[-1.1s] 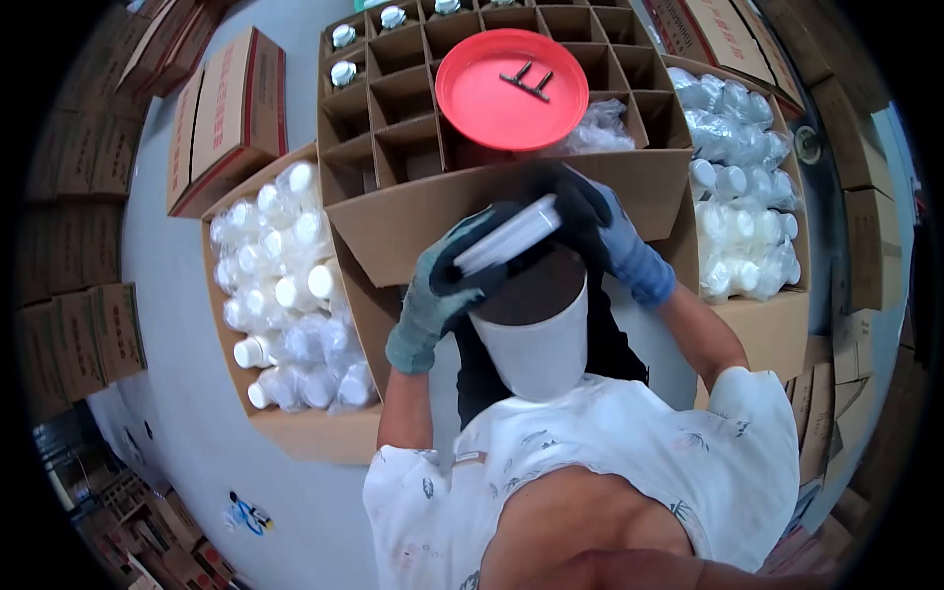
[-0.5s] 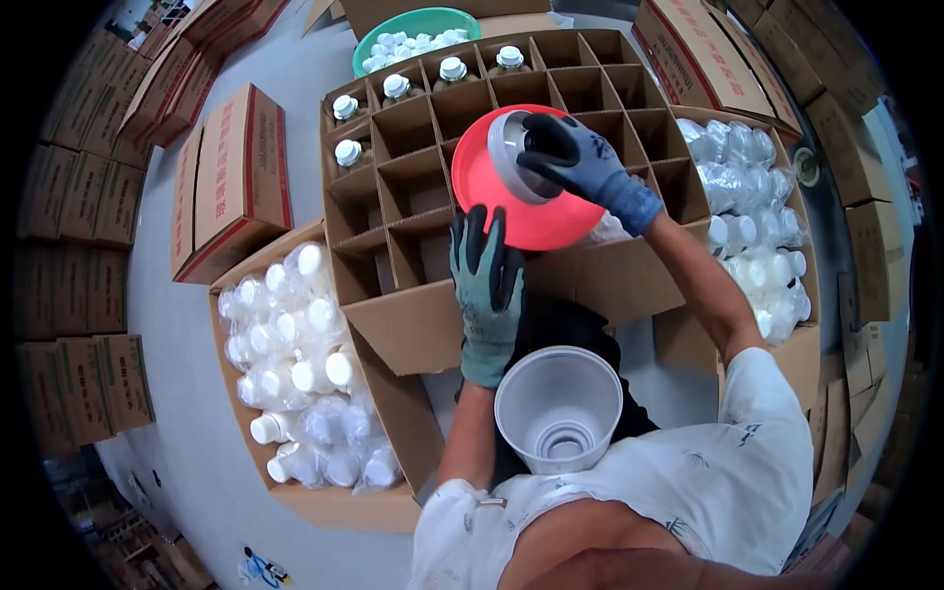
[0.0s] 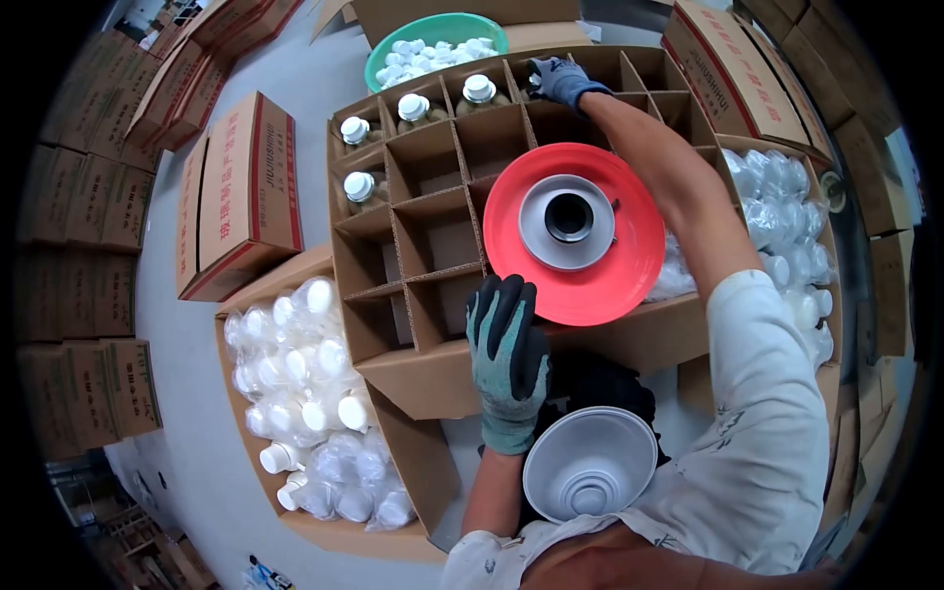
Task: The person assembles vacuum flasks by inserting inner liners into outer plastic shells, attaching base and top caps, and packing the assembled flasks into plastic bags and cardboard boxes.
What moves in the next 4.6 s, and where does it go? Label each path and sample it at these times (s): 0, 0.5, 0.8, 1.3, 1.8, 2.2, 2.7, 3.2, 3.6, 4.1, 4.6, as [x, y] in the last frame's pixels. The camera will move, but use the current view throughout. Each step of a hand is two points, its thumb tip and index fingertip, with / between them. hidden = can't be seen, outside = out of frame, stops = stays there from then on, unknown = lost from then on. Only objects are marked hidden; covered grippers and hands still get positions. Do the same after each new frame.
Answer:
white plastic flask shell: [590, 466] [590, 466] [578, 469] [514, 489] [492, 486] [499, 482] [492, 496] [479, 506] [482, 486] [496, 489] [584, 521]
silver glass liner with white stopper: [537, 84] [592, 329] [558, 559] [553, 538] [551, 528] [546, 512] [543, 517] [533, 525] [542, 486] hidden hidden
white flask top cup cap: hidden hidden hidden outside outside outside outside outside [615, 567] [599, 532] [604, 587]
left hand: [535, 331]/[529, 289] [539, 395]/[449, 316] [513, 569]/[475, 477] [491, 529]/[474, 506] [490, 518]/[461, 487] [508, 511]/[484, 495] [511, 519]/[495, 512] [480, 507]/[465, 486] [479, 507]/[467, 485] [463, 497]/[459, 470] [603, 476]/[581, 464]
right hand: [532, 86]/[535, 69] [716, 278]/[690, 240] [648, 501]/[635, 474] [621, 573]/[617, 539] [585, 589]/[573, 554] outside/[554, 570] outside/[568, 561] [554, 567]/[549, 528] [625, 540]/[600, 525] [623, 552]/[616, 503] [594, 282]/[578, 249]

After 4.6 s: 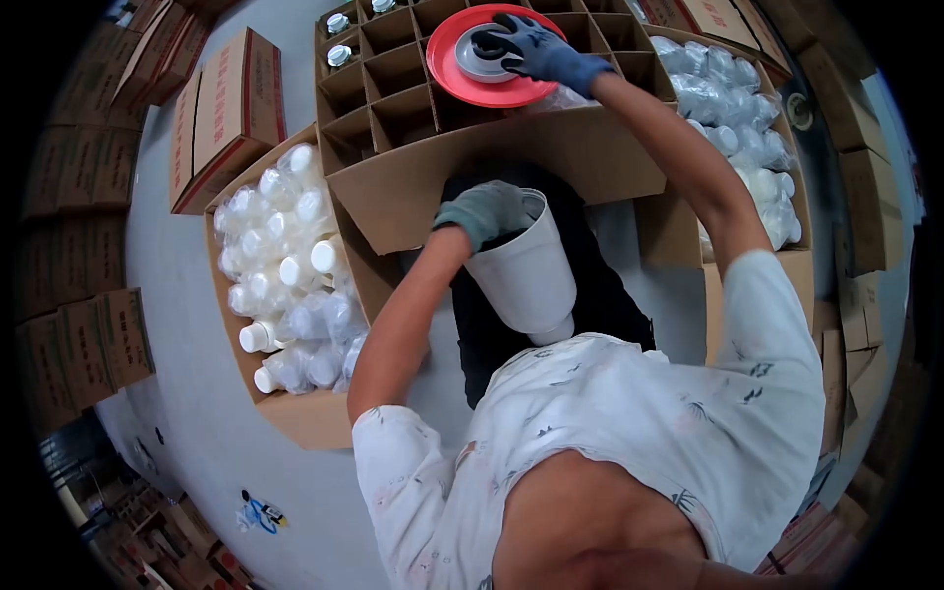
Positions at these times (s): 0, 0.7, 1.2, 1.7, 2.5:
white plastic flask shell: [522, 268] [522, 268] [532, 273] [542, 299] [610, 272]
round grey flask base cap: [488, 52] [487, 113] [521, 215] [536, 246] [635, 249]
white flask top cup cap: [552, 330] [548, 330] [549, 326] [533, 315] [505, 295]
left hand: [534, 218]/[514, 216] [500, 155]/[495, 92] [511, 259]/[528, 208] [505, 242]/[511, 212] [553, 274]/[565, 250]
right hand: [503, 67]/[485, 42] [501, 141]/[473, 99] [537, 185]/[514, 160] [542, 233]/[518, 217] [637, 220]/[608, 210]

